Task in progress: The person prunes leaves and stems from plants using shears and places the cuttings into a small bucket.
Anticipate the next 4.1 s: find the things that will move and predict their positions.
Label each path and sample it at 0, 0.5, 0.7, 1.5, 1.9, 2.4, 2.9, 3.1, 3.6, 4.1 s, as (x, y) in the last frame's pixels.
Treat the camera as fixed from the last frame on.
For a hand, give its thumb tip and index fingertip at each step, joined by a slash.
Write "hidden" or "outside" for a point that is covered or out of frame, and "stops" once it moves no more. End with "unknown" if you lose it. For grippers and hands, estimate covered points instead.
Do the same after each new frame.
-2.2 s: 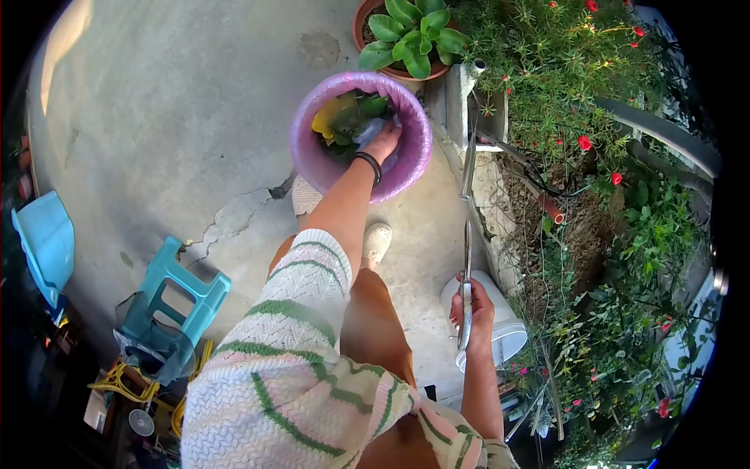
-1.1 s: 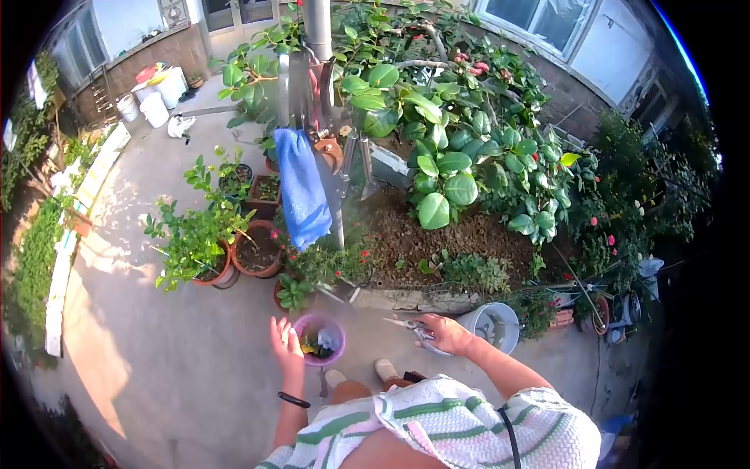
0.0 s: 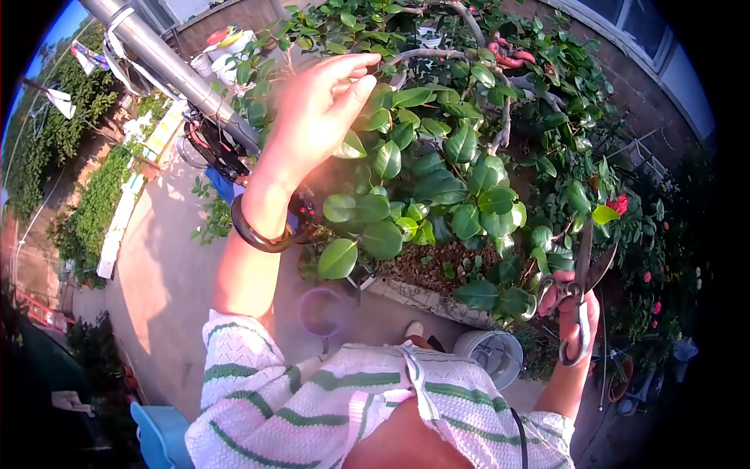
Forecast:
large metal scissors: (579, 288) (603, 240) (593, 197) (475, 50) (508, 72) (512, 67) (477, 33) (455, 16) (439, 6) (452, 4)
left hand: (373, 82)/(376, 59) (403, 127)/(405, 100) (399, 112)/(405, 78) (327, 41)/(333, 26) outside outside outside outside outside outside
right hand: (579, 333)/(557, 272) (593, 247)/(596, 227) (581, 197)/(587, 184) (464, 59)/(485, 50) (502, 82)/(514, 69) (502, 74)/(519, 67) (476, 43)/(488, 32) (457, 27)/(466, 20) (439, 19)/(447, 16) (449, 15)/(464, 4)

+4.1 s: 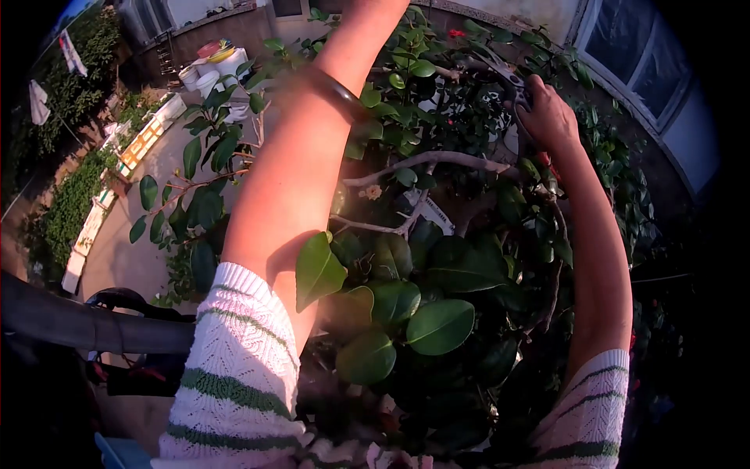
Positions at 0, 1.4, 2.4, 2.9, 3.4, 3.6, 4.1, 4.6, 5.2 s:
large metal scissors: (517, 86) (518, 130) (520, 153) (521, 165) (519, 169) (524, 173) (544, 144) (548, 162) (458, 79)
left hand: outside outside (418, 83)/(405, 92) (402, 128)/(401, 124) (411, 149)/(408, 142) (410, 123)/(409, 118) (402, 40)/(410, 39) (429, 70)/(423, 43) (390, 49)/(383, 52)
right hand: (510, 103)/(533, 88) (504, 138)/(524, 125) (512, 171)/(529, 147) (514, 182)/(531, 156) (514, 189)/(531, 163) (519, 191)/(537, 165) (537, 168)/(557, 144) (541, 187)/(561, 161) (470, 98)/(480, 85)

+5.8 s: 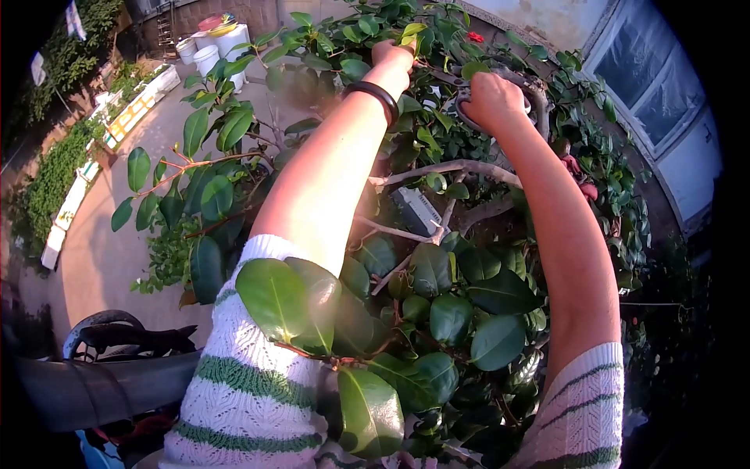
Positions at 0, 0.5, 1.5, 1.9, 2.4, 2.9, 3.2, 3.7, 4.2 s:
large metal scissors: (462, 88) (465, 89) (504, 82) (535, 94) (519, 86) (586, 109) (687, 216) (658, 279) (602, 349)
bunch of leafy cuttings: (411, 35) (407, 35) (423, 6) (422, 13) (430, 16) (426, 4) outside hidden hidden
left hand: (417, 40)/(411, 47) (417, 41)/(412, 44) (442, 9)/(436, 13) (444, 24)/(435, 28) (446, 18)/(440, 18) (437, 2)/(433, 2) outside unknown
right hand: (466, 101)/(479, 94) (472, 104)/(481, 91) (504, 102)/(521, 82) (535, 112)/(546, 105) (525, 101)/(528, 95) (577, 99)/(585, 110) (690, 171)/(684, 174) unknown

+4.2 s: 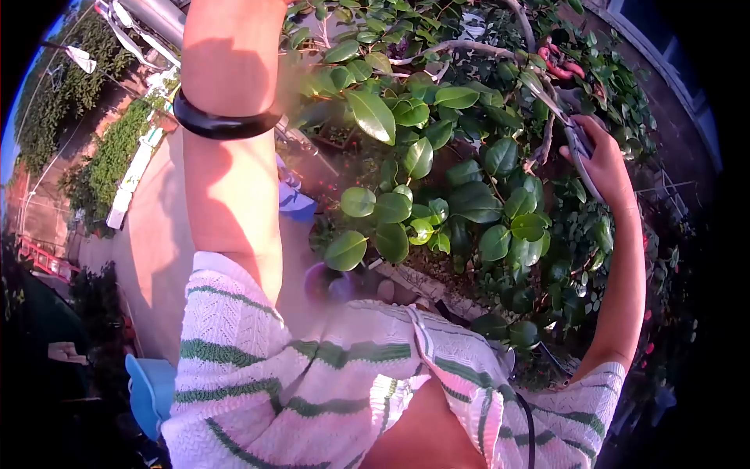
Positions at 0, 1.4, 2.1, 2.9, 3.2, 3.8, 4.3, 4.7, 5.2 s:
large metal scissors: (571, 132) (507, 117) (457, 106) (438, 103) (442, 121) (532, 67) (622, 338) (486, 394) (434, 365)
bunch of leafy cuttings: hidden (357, 69) (373, 64) (389, 60) (402, 72) (442, 208) (281, 306) (295, 301) (311, 285)
left hand: outside (345, 57)/(360, 59) (381, 41)/(396, 29) (399, 54)/(402, 49) (411, 70)/(412, 67) (427, 221)/(433, 201) (280, 306)/(277, 300) (292, 298)/(295, 296) (296, 283)/(307, 282)
right hand: (564, 150)/(574, 122) (516, 137)/(514, 108) (456, 124)/(462, 100) (435, 116)/(449, 101) (436, 127)/(454, 115) (521, 66)/(524, 79) (615, 390)/(622, 279) (449, 447)/(503, 346) (388, 412)/(461, 334)

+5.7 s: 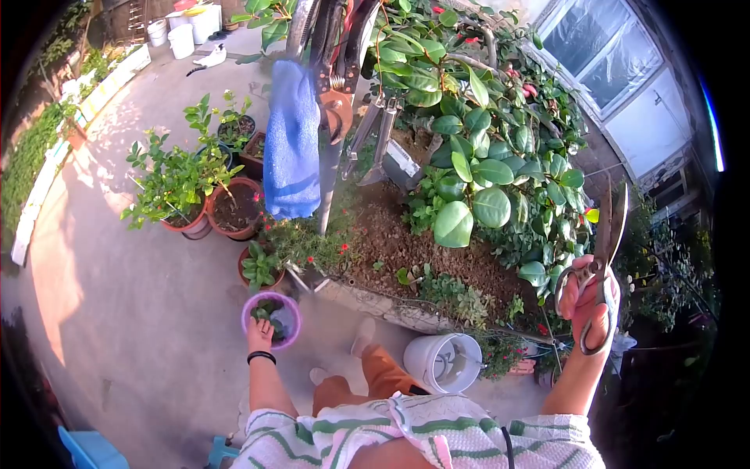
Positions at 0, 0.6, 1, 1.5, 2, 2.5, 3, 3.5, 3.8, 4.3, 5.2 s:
large metal scissors: (602, 270) (613, 278) (609, 258) (603, 237) (594, 235) (512, 117) (483, 113) (482, 110) (488, 116) (474, 113) (480, 99)
left hand: (249, 317)/(254, 316) (447, 179)/(443, 141) (456, 74)/(440, 62) (418, 144)/(425, 135) (421, 125)/(419, 115) (430, 142)/(431, 134) (436, 155)/(436, 144) (432, 159)/(429, 145) (434, 160)/(432, 148) (435, 161)/(431, 148) (447, 164)/(442, 146)
right hand: (608, 312)/(577, 258) (623, 314)/(588, 269) (621, 282)/(589, 253) (613, 255)/(583, 230) (602, 255)/(579, 226) (515, 134)/(515, 117) (491, 128)/(490, 110) (493, 126)/(488, 106) (494, 133)/(497, 116) (484, 131)/(483, 111) (504, 107)/(493, 88)

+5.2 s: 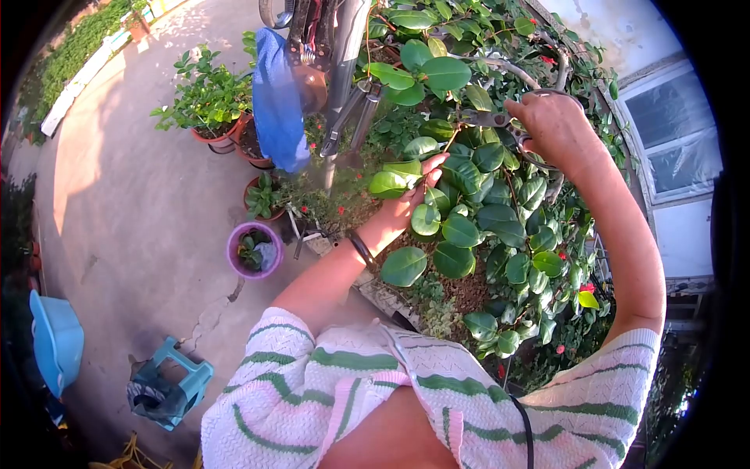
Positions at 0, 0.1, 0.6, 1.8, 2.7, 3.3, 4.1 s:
large metal scissors: (504, 120) (501, 118) (512, 130) (517, 134) (585, 180) (586, 300) (591, 311)
left hand: (438, 175)/(446, 154) (438, 175)/(445, 154) (430, 173)/(439, 146) (433, 173)/(443, 150) (437, 132)/(436, 105) (536, 214)/(562, 187) (570, 209)/(608, 161)
right hand: (529, 139)/(523, 114) (527, 130)/(521, 111) (526, 148)/(526, 129) (517, 157)/(518, 135) (575, 192)/(579, 175) (577, 302)/(586, 288) (582, 313)/(592, 303)

